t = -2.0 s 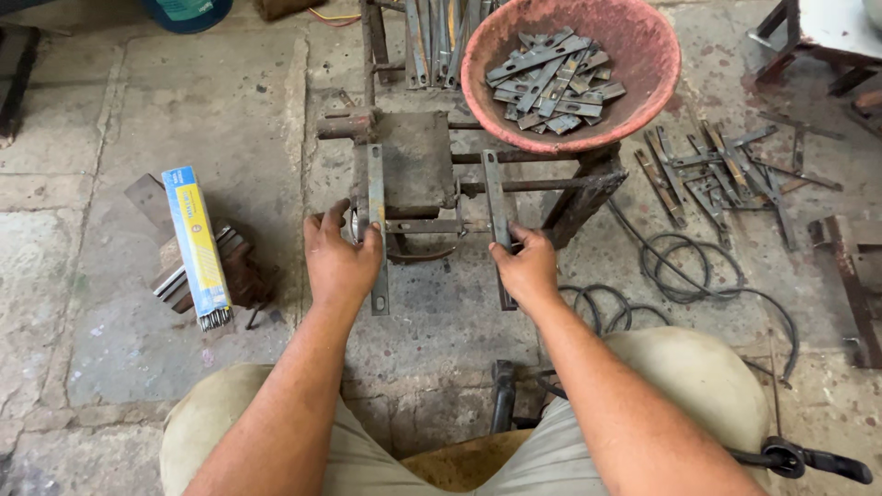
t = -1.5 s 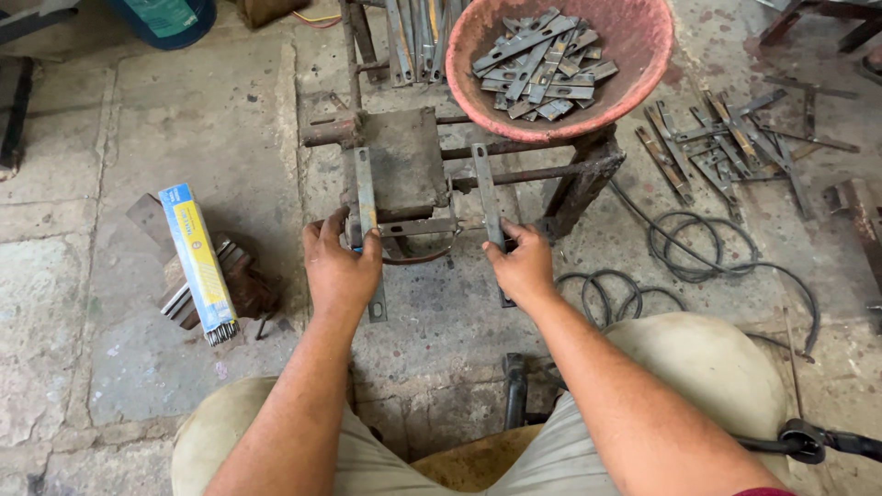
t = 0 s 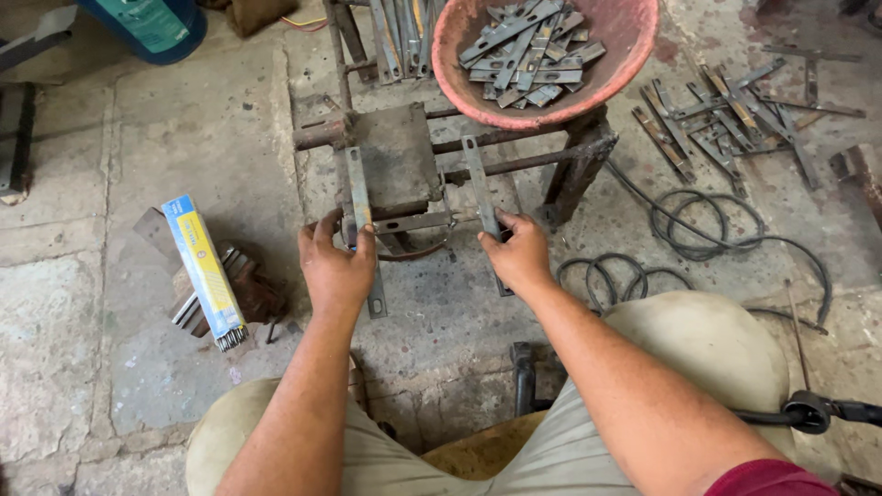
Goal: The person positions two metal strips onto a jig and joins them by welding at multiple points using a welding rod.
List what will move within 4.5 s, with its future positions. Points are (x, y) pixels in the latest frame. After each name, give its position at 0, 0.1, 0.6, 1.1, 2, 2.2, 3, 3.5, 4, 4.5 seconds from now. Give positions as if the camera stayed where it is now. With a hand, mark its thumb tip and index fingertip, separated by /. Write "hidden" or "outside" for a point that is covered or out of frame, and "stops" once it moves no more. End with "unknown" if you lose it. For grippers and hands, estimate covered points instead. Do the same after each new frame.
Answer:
long slotted metal strip: (487, 214) (488, 214) (487, 212) (489, 213) (457, 191) (457, 185) (481, 208) stops
short slotted metal strip: hidden hidden hidden hidden hidden (566, 52) (542, 177) (394, 200) (420, 209) (419, 224)
left hand: (364, 229)/(337, 211) (364, 229)/(337, 211) (367, 232)/(340, 212) (368, 233)/(341, 213) (488, 274)/(484, 245) (487, 271)/(484, 242) (437, 225)/(442, 207) (400, 213)/(399, 181) (413, 223)/(419, 194) (417, 235)/(427, 212)
right hand: (481, 235)/(495, 210) (481, 233)/(497, 209) (483, 235)/(492, 217) (483, 236)/(497, 214) (555, 86)/(567, 51) (569, 88)/(566, 35) (540, 153)/(538, 120) (452, 247)/(452, 215) (551, 160)/(551, 147) (541, 160)/(543, 148)

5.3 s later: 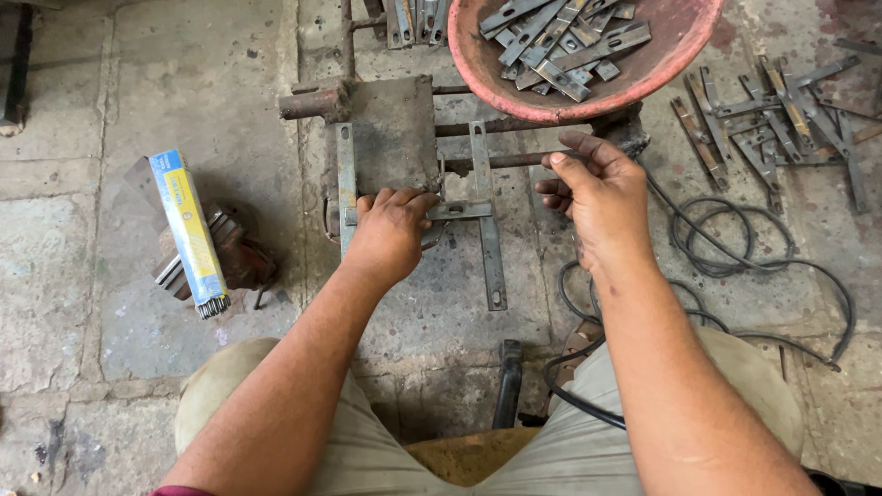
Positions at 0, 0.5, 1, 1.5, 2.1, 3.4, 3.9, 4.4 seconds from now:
long slotted metal strip: (347, 209) (347, 209) (341, 216) (343, 217) (341, 220) (339, 234) stops
left hand: (422, 225)/(434, 200) (421, 225)/(435, 199) (367, 227)/(384, 158) (349, 225)/(385, 162) (348, 224)/(384, 161) (428, 246)/(432, 228) stops

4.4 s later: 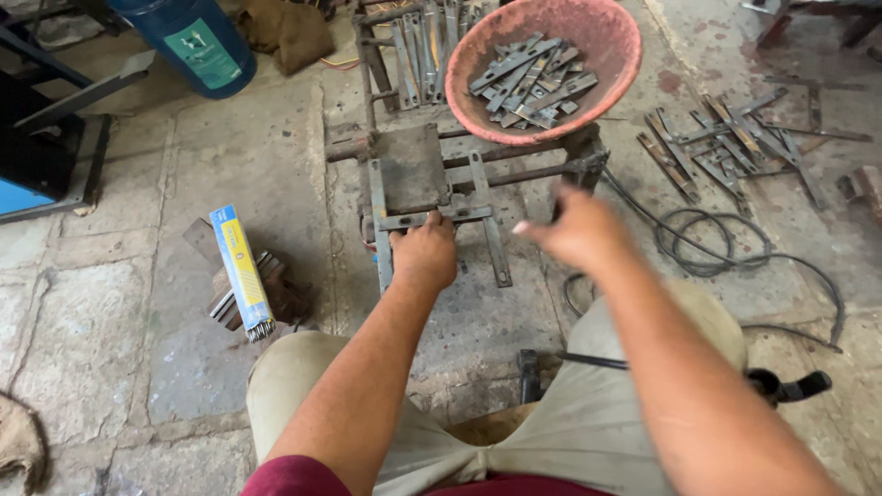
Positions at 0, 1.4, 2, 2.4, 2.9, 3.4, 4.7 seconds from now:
black electrode holder with welding rod: (788, 387) (559, 249) (545, 242) (543, 242) (542, 240) (541, 241) (549, 237)
left hand: (439, 252)/(444, 232) (440, 256)/(440, 222) (439, 258)/(437, 225) (433, 252)/(433, 226) (437, 253)/(433, 216) stops
right hand: (518, 237)/(563, 182) (536, 244)/(562, 241) (516, 253)/(549, 241) (514, 251)/(538, 235) (515, 252)/(538, 233) (513, 254)/(537, 237) (520, 245)/(543, 232)

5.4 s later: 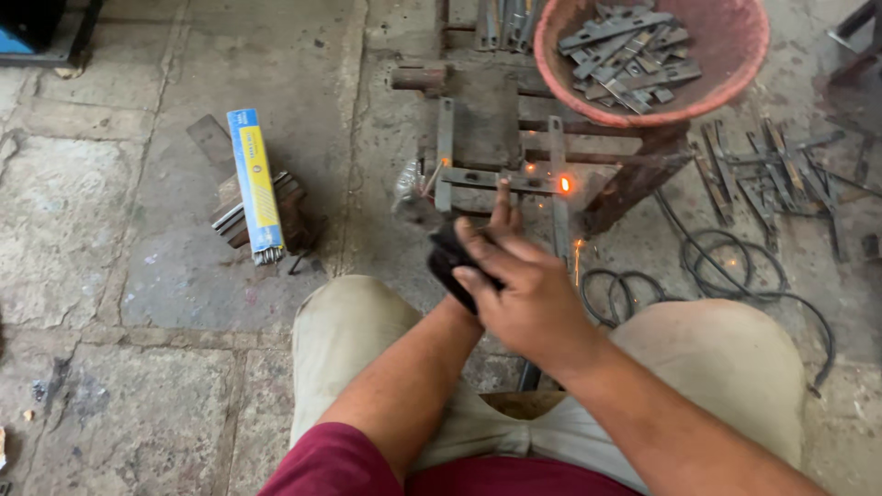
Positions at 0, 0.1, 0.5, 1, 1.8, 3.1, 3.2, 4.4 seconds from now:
long slotted metal strip: (560, 192) (560, 192) (560, 192) (560, 192) (560, 192) (560, 192) (560, 192) (565, 164)
short slotted metal strip: (503, 180) (508, 181) (516, 175) (514, 170) (513, 163) (507, 168) (506, 171) (512, 162)
black electrode holder with welding rod: (444, 251) (430, 241) (429, 217) (419, 212) (418, 208) (414, 211) (422, 214) (702, 199)
left hand: (519, 248)/(514, 205) (519, 248)/(512, 206) (521, 247)/(512, 204) (522, 248)/(513, 204) (524, 250)/(512, 203) (524, 246)/(510, 196) (523, 244)/(510, 194) (574, 225)/(547, 222)
right hand: (465, 273)/(466, 220) (441, 268)/(437, 221) (440, 246)/(435, 202) (434, 238)/(426, 194) (430, 231)/(420, 190) (427, 233)/(419, 193) (430, 228)/(429, 192) (716, 169)/(695, 181)

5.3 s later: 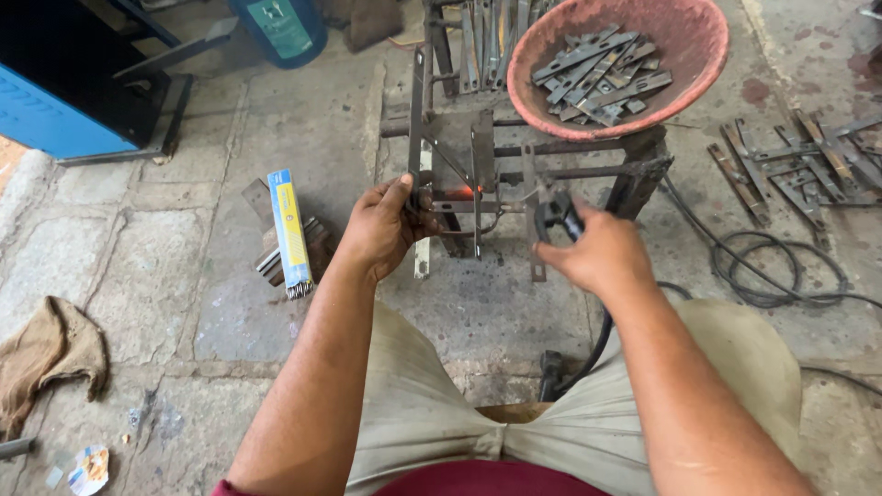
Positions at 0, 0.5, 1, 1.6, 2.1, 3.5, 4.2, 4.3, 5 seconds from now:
long slotted metal strip: (416, 134) (418, 123) (415, 125) (417, 126) (418, 125) (376, 205) stops
short slotted metal strip: (448, 161) (441, 147) (440, 150) (443, 151) (444, 149) (422, 195) (431, 191) stops
black electrode holder with welding rod: (557, 214) (519, 207) (513, 218) (512, 217) (510, 216) (471, 229) (436, 230) stops
left hand: (405, 176)/(421, 192) (417, 173)/(438, 180) (421, 178)/(441, 177) (418, 175)/(439, 173) (417, 175)/(440, 175) (390, 259)/(393, 258) (394, 265)/(393, 257) (395, 265)/(389, 255) (397, 262)/(400, 255)
right hand: (538, 255)/(573, 207) (496, 256)/(535, 194) (493, 267)/(526, 204) (492, 264)/(525, 202) (491, 267)/(523, 205) (442, 260)/(470, 202) (415, 272)/(437, 213) stops

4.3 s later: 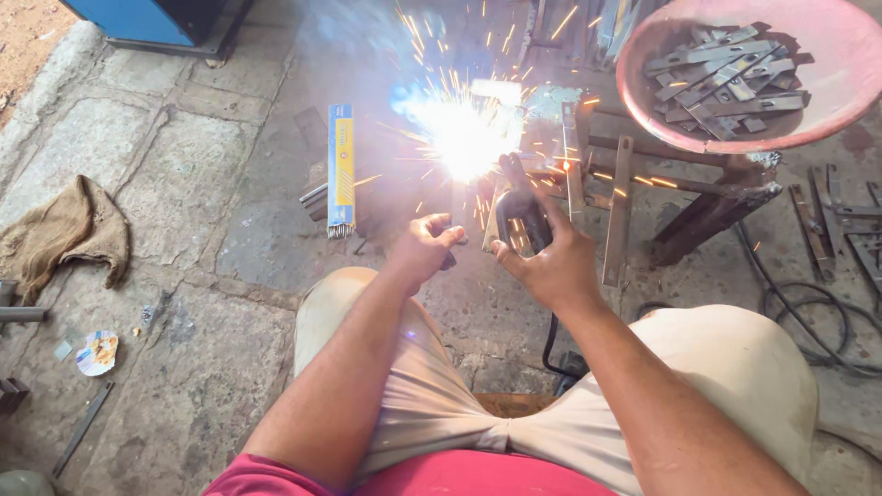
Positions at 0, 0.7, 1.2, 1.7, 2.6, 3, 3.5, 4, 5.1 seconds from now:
long slotted metal strip: (572, 163) (574, 163) (574, 164) (581, 156) outside outside hidden hidden hidden
long slotted metal strip: (462, 165) (462, 165) (464, 164) (466, 164) (825, 132) outside hidden hidden hidden
short slotted metal strip: (521, 163) (522, 161) (523, 162) (520, 164) (878, 124) outside hidden hidden hidden
black electrode holder with welding rod: (521, 209) (516, 206) (518, 211) (563, 198) outside (830, 490) hidden hidden hidden
left hand: (461, 231)/(453, 217) (463, 228)/(466, 221) (465, 228)/(467, 221) (466, 225)/(468, 222) (841, 205)/(808, 195) (670, 290)/(663, 266) (561, 264)/(560, 238) (568, 100)/(563, 107) (569, 30)/(564, 41)
right hand: (494, 247)/(530, 191) (496, 250)/(533, 192) (496, 250)/(535, 191) (538, 215)/(576, 172) outside outside (854, 266)/outside (589, 162)/(614, 130) (611, 167)/(623, 146)

